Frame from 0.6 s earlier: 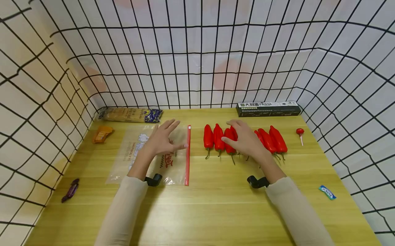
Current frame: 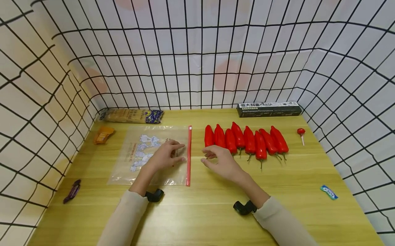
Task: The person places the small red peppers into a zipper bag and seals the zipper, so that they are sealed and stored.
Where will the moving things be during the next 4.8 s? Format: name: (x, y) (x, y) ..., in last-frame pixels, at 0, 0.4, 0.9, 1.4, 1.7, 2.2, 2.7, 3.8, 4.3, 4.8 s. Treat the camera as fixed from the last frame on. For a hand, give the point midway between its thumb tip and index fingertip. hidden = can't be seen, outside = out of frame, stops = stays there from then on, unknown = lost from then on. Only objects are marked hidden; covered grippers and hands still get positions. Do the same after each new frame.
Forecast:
clear zipper bag with red seal: (151, 156) (152, 157) (153, 155) (154, 153) (155, 152) stops
small red pepper: (209, 136) (209, 136) (209, 136) (209, 136) (209, 136) (209, 136) (206, 137) (204, 139) (186, 146) (178, 156)
left hand: (188, 151) (188, 153) (182, 147) (168, 129) (173, 134) (175, 137) (174, 134) (178, 135) (183, 138) (182, 137)
right hand: (205, 156) (197, 161) (192, 160) (194, 162) (197, 158) (212, 138) (209, 141) (218, 140) (196, 143) (206, 137)

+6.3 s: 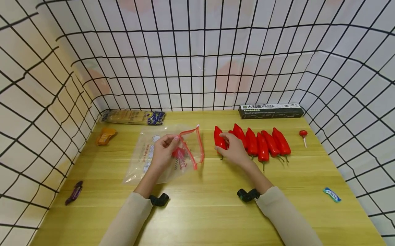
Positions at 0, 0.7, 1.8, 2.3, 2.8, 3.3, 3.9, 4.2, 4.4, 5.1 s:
small red pepper: (220, 138) (212, 143) (189, 145) (190, 149) (188, 150) (183, 149) (183, 147) (182, 147) (182, 147) hidden
small red pepper: (231, 133) (231, 133) (231, 133) (231, 133) (231, 133) (231, 133) (230, 141) (224, 143) (218, 148) (213, 141)
right hand: (220, 141) (217, 146) (200, 143) (209, 140) (206, 139) (205, 139) (231, 139) (228, 144) (223, 150) (223, 141)

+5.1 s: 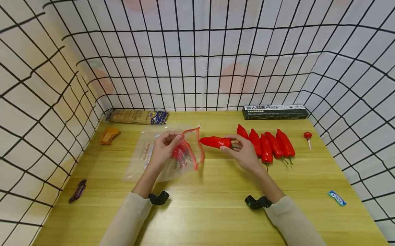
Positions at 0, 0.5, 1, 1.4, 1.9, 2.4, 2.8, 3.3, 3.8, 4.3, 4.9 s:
small red pepper: (216, 142) (205, 138) (192, 145) (190, 147) (190, 147) (178, 146) (181, 146) hidden hidden hidden hidden
small red pepper: (243, 132) (243, 132) (243, 132) (243, 132) (243, 132) (243, 132) (243, 132) (244, 138) (232, 144) (228, 142) (204, 141)
right hand: (226, 142) (218, 137) (202, 142) (208, 141) (210, 138) (202, 138) (221, 140) (244, 135) (237, 144) (237, 145) (217, 138)

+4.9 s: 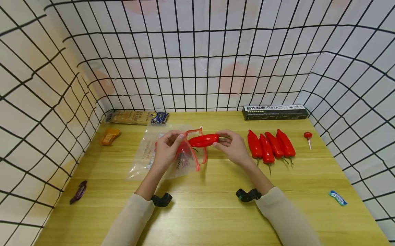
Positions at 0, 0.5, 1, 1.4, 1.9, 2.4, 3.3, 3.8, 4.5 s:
small red pepper: (204, 141) (189, 143) (189, 142) (186, 142) (174, 137) (176, 135) (176, 135) (174, 134) (171, 134)
small red pepper: (254, 144) (254, 144) (254, 144) (254, 144) (254, 144) (255, 141) (245, 144) (222, 143) (195, 144)
right hand: (217, 138) (202, 138) (213, 138) (207, 135) (211, 136) (248, 139) (247, 147) (230, 146) (204, 142)

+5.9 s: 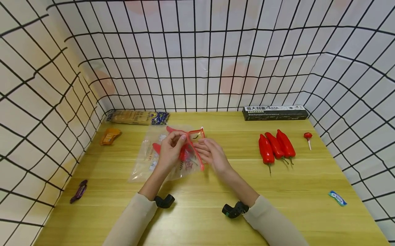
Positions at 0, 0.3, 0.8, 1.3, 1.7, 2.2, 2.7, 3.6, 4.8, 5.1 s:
small red pepper: (266, 149) (266, 149) (266, 149) (262, 146) (256, 148) (240, 147) (209, 142) (196, 144) (193, 142) hidden
right hand: (205, 140) (213, 141) (257, 142) (256, 147) (255, 152) (245, 149) (217, 142) (218, 139) (207, 139) (205, 136)

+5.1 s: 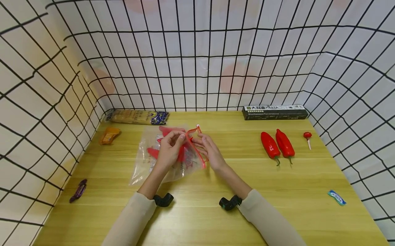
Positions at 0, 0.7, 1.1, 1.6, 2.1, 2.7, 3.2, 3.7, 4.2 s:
small red pepper: (270, 145) (267, 139) (265, 142) (261, 145) (230, 145) (198, 145) (191, 150) (190, 150) (186, 151)
right hand: (204, 136) (264, 137) (266, 143) (264, 146) (240, 145) (208, 144) (208, 142) (210, 140) (207, 138)

